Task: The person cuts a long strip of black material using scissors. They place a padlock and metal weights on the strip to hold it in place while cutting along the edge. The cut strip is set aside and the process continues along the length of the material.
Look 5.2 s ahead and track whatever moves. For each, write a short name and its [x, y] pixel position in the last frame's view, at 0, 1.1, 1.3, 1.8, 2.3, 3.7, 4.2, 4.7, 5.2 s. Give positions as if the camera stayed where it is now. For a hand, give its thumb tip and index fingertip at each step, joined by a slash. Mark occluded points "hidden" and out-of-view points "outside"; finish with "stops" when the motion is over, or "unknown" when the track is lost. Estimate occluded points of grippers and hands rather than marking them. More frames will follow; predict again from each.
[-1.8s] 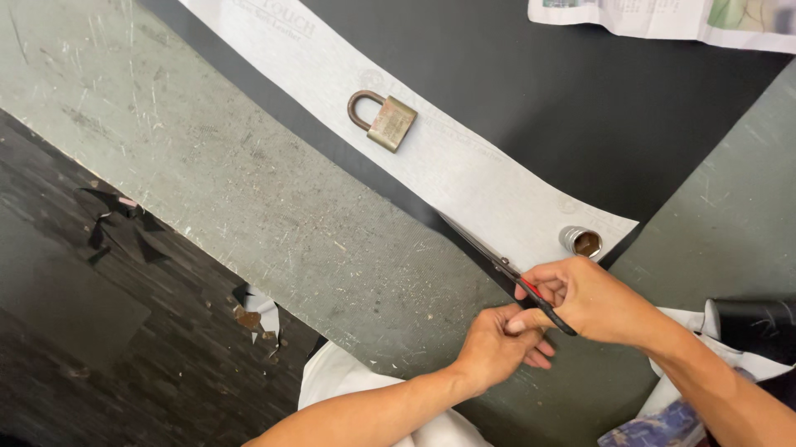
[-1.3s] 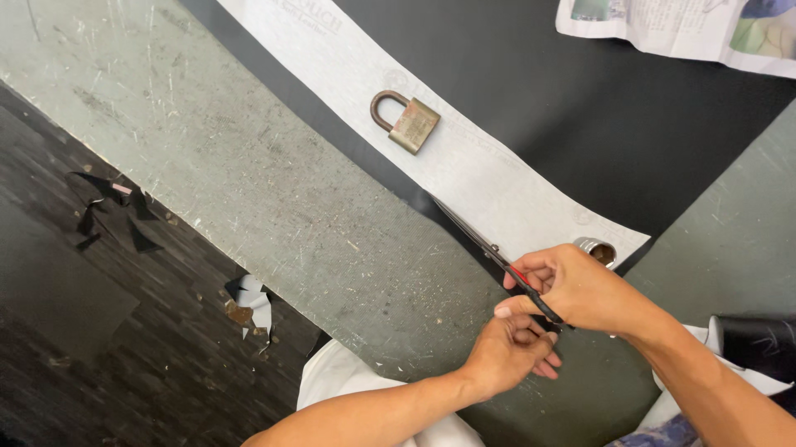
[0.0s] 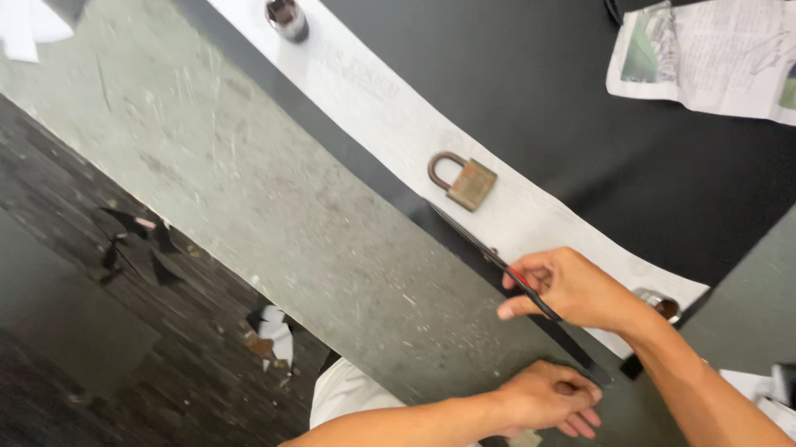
scissors with red and black handles: [494, 258] [478, 252] [459, 238] [431, 213] [411, 192] [330, 135] [349, 153] [319, 133] [277, 99]
long narrow black offcut strip: [529, 308] [453, 248] [442, 241] [425, 229] [417, 221] [408, 223] [321, 151] [305, 138] [291, 132]
left hand: [588, 388]/[592, 390] [416, 227]/[420, 244] [420, 229]/[424, 247] [425, 232]/[430, 247] [429, 236]/[436, 250] [402, 227]/[414, 237] [269, 111]/[280, 131] [263, 110]/[270, 129] [261, 109]/[266, 126]
right hand: [501, 314]/[514, 295] [471, 305]/[489, 284] [454, 291]/[474, 272] [424, 266]/[448, 255] [401, 237]/[424, 231] [319, 174]/[345, 170] [327, 191]/[358, 184] [294, 169]/[332, 169] [247, 136]/[292, 142]

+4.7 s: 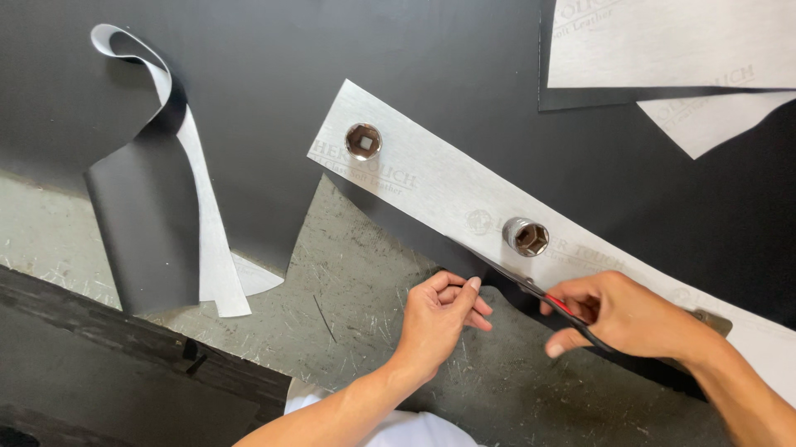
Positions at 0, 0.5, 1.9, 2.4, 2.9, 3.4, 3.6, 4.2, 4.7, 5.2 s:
scissors with red and black handles: [532, 289] [498, 274] [451, 239] [443, 231] [436, 224] [431, 231] [450, 272] [320, 305] [294, 285] [301, 262]
long narrow black offcut strip: [541, 313] [521, 307] [550, 327] [543, 319] [545, 313] [516, 329] [379, 300] [291, 279] [267, 263] [265, 252]
left hand: [475, 282]/[479, 294] [471, 280]/[474, 293] [492, 306]/[496, 304] [500, 297]/[511, 300] [509, 304]/[510, 315] [479, 316]/[481, 318] [300, 289]/[308, 300] [139, 127]/[129, 131] [145, 116]/[131, 122] [144, 108]/[131, 116]
right hand: [546, 353]/[551, 322] [506, 341]/[527, 319] [451, 298]/[470, 279] [447, 284]/[460, 271] [429, 276]/[457, 263] [435, 289]/[455, 268] [439, 338]/[458, 315] [274, 350]/[290, 337] [236, 315]/[255, 310] [244, 288]/[264, 286]

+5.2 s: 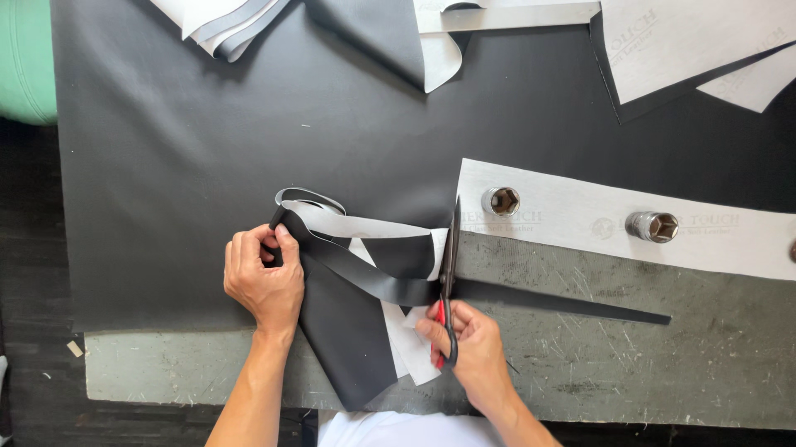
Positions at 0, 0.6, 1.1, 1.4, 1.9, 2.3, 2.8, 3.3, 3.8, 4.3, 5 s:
scissors with red and black handles: [448, 286] [449, 254] [454, 252] [442, 324] [544, 314] [780, 312] outside outside outside outside outside
long narrow black offcut strip: [417, 292] [413, 270] [419, 262] [452, 261] [474, 286] [665, 267] [723, 406] hidden hidden hidden hidden
left hand: [283, 226]/[277, 236] [281, 224]/[276, 233] [282, 224]/[278, 234] [285, 222]/[281, 231] [357, 274]/[349, 276] [730, 425]/[727, 414] [708, 365]/[725, 338] [718, 316]/[732, 291] outside outside outside
right hand: [420, 325]/[425, 319] [422, 285]/[428, 285] [432, 283]/[436, 287] [439, 362]/[435, 362] [531, 369]/[531, 347] [692, 333]/[705, 320] [775, 391]/[788, 384] outside outside outside outside

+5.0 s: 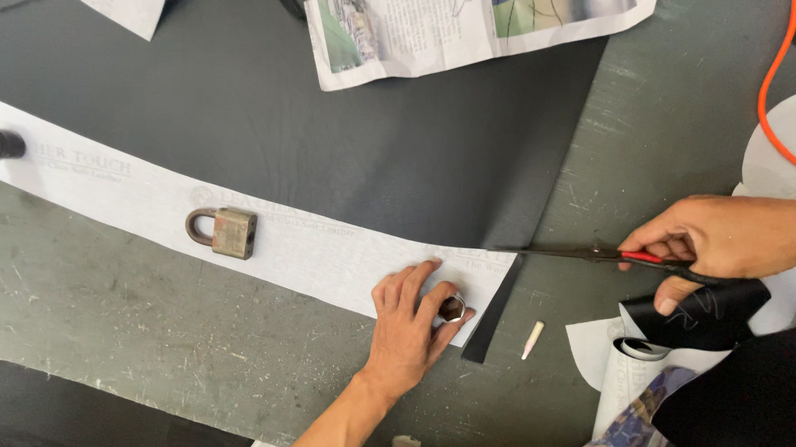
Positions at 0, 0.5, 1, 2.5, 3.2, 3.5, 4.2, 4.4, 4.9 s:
scissors with red and black handles: [602, 255] [606, 248] [588, 253] [525, 251] [511, 251] [486, 247] [441, 239] [414, 227] [365, 218]
left hand: [469, 320]/[452, 287] [467, 315]/[447, 287] [468, 315]/[449, 289] [452, 307]/[416, 261] [425, 289]/[349, 224] [424, 289]/[348, 226] [428, 291]/[343, 224] [426, 291]/[343, 224] [412, 293]/[328, 226]
right hand: [656, 313]/[631, 273] [659, 301]/[640, 267] [631, 308]/[618, 272] [554, 317]/[558, 274] [521, 316]/[518, 274] [499, 313]/[504, 276] [445, 298]/[456, 265] [425, 289]/[440, 252] [376, 278]/[396, 243]

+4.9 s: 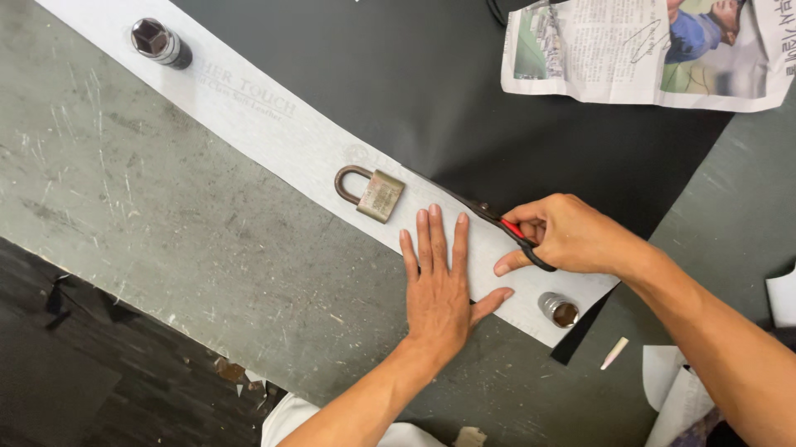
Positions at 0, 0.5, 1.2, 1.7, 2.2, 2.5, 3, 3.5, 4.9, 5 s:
scissors with red and black handles: [489, 215] [486, 211] [439, 188] [402, 168] [389, 165] [367, 151] [326, 120] [304, 106] [205, 29] [195, 20]
left hand: [514, 293]/[458, 214] [398, 229]/[361, 155] [396, 232]/[357, 170] [377, 230]/[337, 156] [283, 154]/[256, 93] [278, 151]/[252, 90] [274, 149]/[245, 84] [275, 148]/[247, 90] [186, 83]/[133, 20] [183, 79]/[128, 15]
right hand: [496, 272]/[509, 244] [481, 266]/[495, 240] [430, 243]/[452, 226] [391, 226]/[415, 210] [375, 219]/[401, 200] [356, 211]/[390, 192] [306, 175]/[340, 160] [284, 151]/[319, 141] [188, 88]/[236, 81] [175, 79]/[222, 74]

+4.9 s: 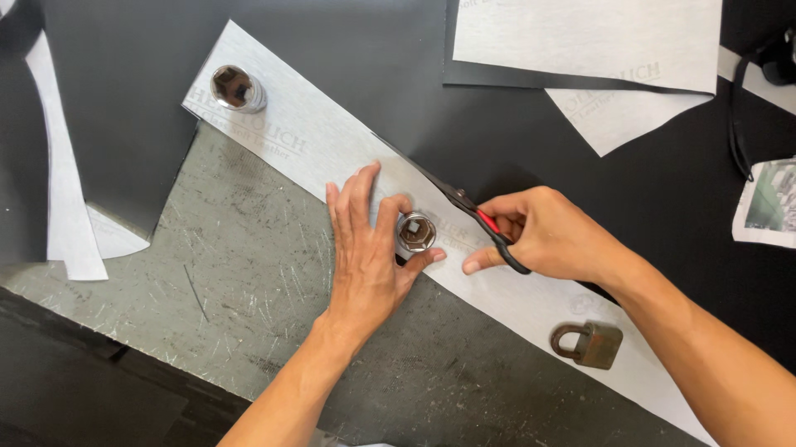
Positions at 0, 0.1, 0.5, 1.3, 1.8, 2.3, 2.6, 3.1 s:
scissors with red and black handles: [460, 200] [458, 196] [459, 198] [392, 145] [356, 119] [335, 102] [329, 91] [362, 79]
left hand: [445, 255]/[411, 208] [446, 253]/[410, 206] [365, 196]/[288, 92] [328, 170]/[276, 72] [325, 172]/[268, 64] [327, 173]/[271, 64] [331, 174]/[276, 61] [322, 166]/[268, 62]
right hand: [466, 271]/[479, 242] [462, 268]/[470, 238] [462, 265]/[472, 230] [396, 216]/[418, 188] [358, 192]/[383, 171] [340, 176]/[362, 146] [333, 165]/[358, 140] [365, 169]/[391, 137]

